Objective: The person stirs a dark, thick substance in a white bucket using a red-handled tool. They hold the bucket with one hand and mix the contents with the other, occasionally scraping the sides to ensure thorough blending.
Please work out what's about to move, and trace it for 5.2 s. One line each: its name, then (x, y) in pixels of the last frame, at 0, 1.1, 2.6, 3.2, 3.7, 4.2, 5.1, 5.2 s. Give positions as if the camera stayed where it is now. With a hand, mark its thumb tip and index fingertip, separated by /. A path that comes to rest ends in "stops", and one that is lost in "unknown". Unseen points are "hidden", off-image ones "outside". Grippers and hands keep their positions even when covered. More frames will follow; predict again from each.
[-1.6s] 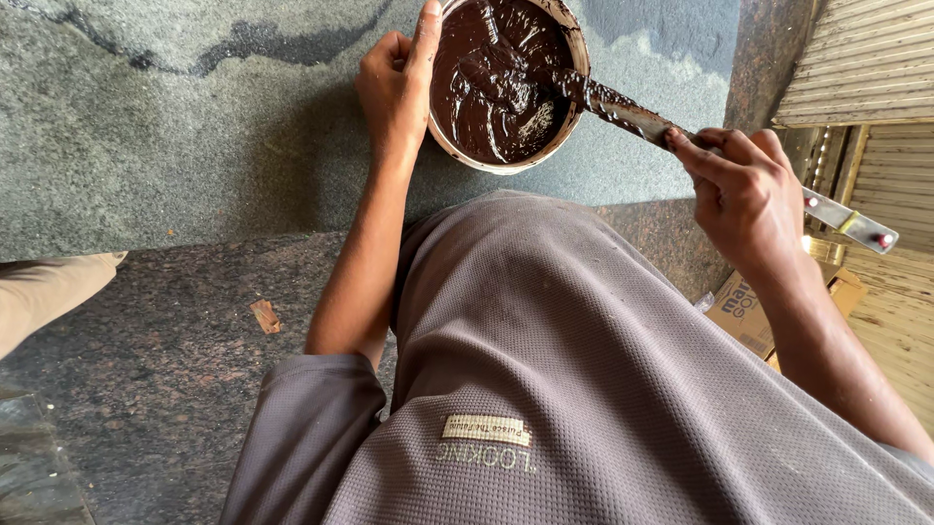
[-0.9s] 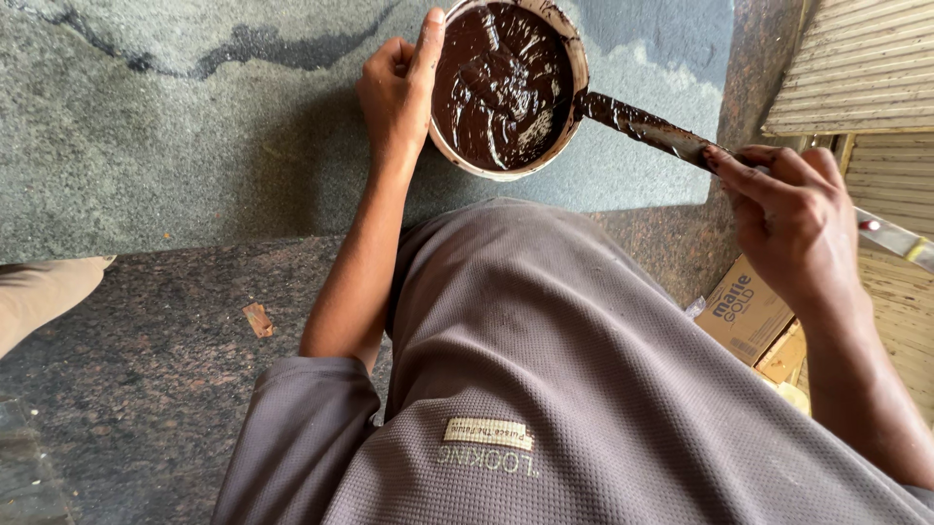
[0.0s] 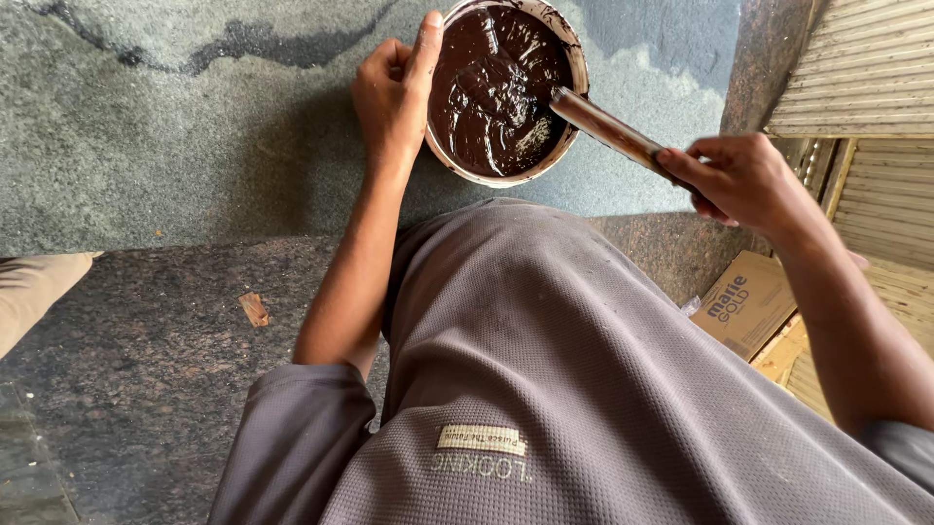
red-handled metal spatula: (711, 181) (747, 201) (759, 203) (800, 151) outside (675, 67) (728, 131) (682, 157)
white bucket of dark paste: (505, 95) (508, 90) (510, 90) (509, 88) (518, 73) stops
left hand: (429, 31)/(416, 87) (438, 26)/(421, 85) (439, 26)/(423, 84) (440, 24)/(426, 81) (450, 1)/(431, 65) (453, 9)/(436, 73) (443, 8)/(420, 75) (443, 9)/(420, 74)
right hand: (669, 160)/(678, 188) (704, 180)/(715, 207) (715, 181)/(723, 199) (774, 144)/(775, 148) outside (716, 94)/(716, 96) (591, 105)/(600, 98) (566, 128)/(579, 127)

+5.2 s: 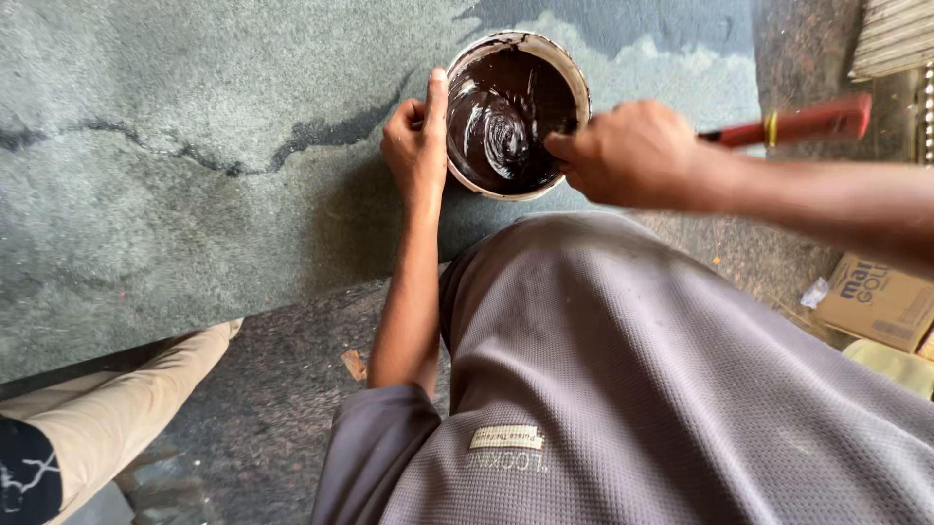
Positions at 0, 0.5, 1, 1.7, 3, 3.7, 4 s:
red-handled metal spatula: (693, 139) (730, 97) (680, 145) (746, 80) (698, 133) (676, 160) (713, 130)
right hand: (567, 143)/(584, 138) (555, 133)/(553, 123) (555, 143)/(560, 136) (570, 126)/(596, 126) (571, 162)/(573, 153) (604, 170)/(598, 143) (624, 127)/(620, 101)

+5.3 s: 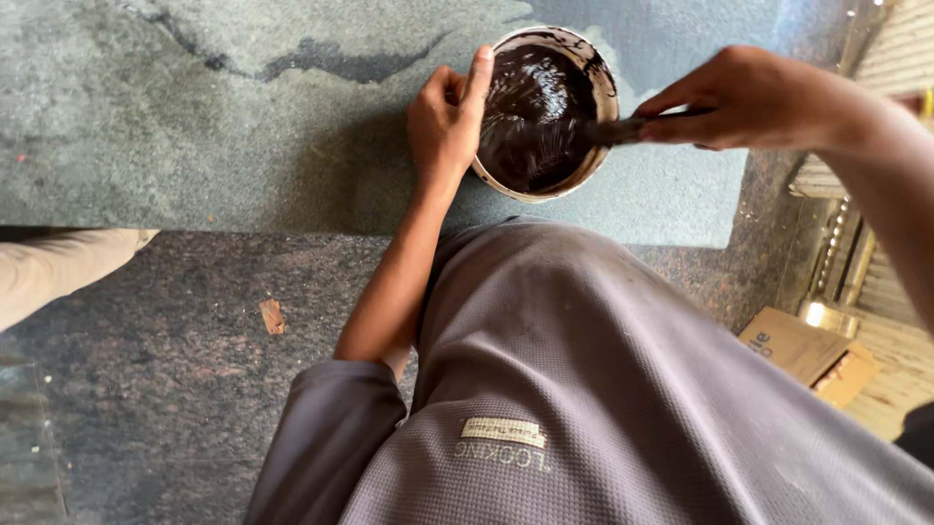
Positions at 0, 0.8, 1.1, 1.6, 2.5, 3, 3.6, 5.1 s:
red-handled metal spatula: (752, 120) (704, 180) (751, 151) (689, 204) (656, 228) (655, 229) (659, 229) (728, 136)
left hand: (483, 56)/(461, 109) (467, 58)/(448, 111) (462, 57)/(444, 108) (432, 46)/(428, 75) (407, 74)/(430, 93) (405, 89)/(427, 105) outside (484, 59)/(461, 98)
right hand: (633, 133)/(630, 125) (593, 152)/(592, 139) (587, 127)/(580, 119) (577, 180)/(575, 164) (575, 189)/(575, 165) (573, 187)/(575, 162) (574, 189)/(576, 165) (581, 140)/(569, 125)

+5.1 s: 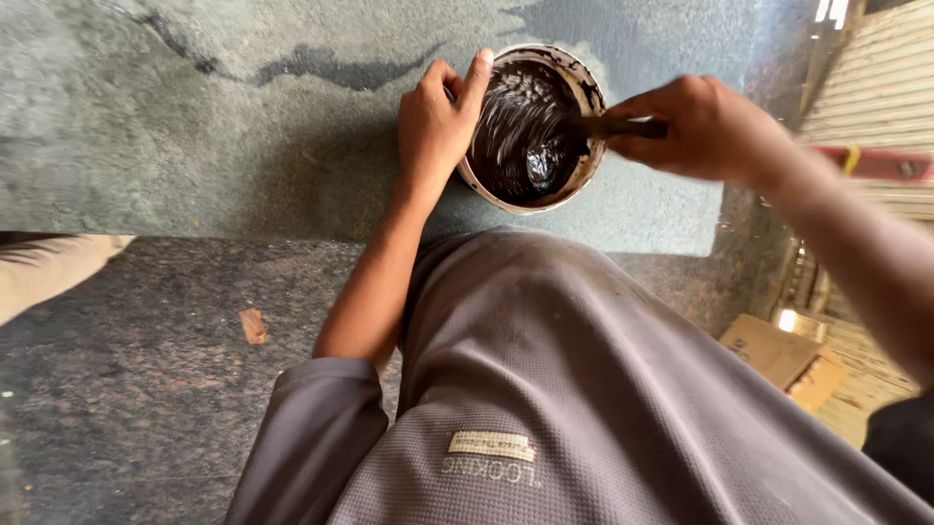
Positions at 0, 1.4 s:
red-handled metal spatula: (744, 146) (681, 182)
left hand: (487, 62)/(460, 103) (461, 62)/(442, 106)

